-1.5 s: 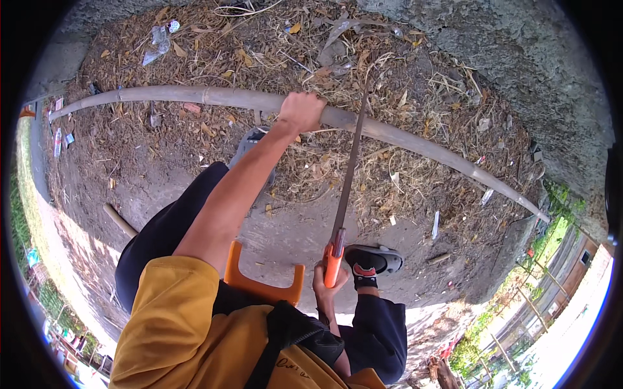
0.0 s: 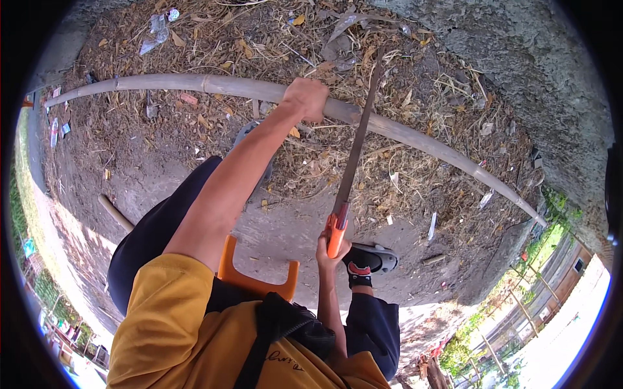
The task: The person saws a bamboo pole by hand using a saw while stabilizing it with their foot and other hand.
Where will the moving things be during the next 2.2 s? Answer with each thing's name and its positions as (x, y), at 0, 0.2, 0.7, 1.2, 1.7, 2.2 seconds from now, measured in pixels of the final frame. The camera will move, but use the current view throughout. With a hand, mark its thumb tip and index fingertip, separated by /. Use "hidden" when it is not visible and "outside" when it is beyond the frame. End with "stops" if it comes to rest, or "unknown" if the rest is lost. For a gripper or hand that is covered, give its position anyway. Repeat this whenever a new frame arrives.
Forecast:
hand saw with orange handle: (352, 163) (346, 174) (348, 174) (353, 164) (349, 164) (360, 147)
right hand: (325, 231)/(325, 226) (323, 239)/(323, 227) (321, 238)/(322, 238) (326, 227)/(331, 216) (322, 226)/(324, 219) (328, 211)/(329, 216)

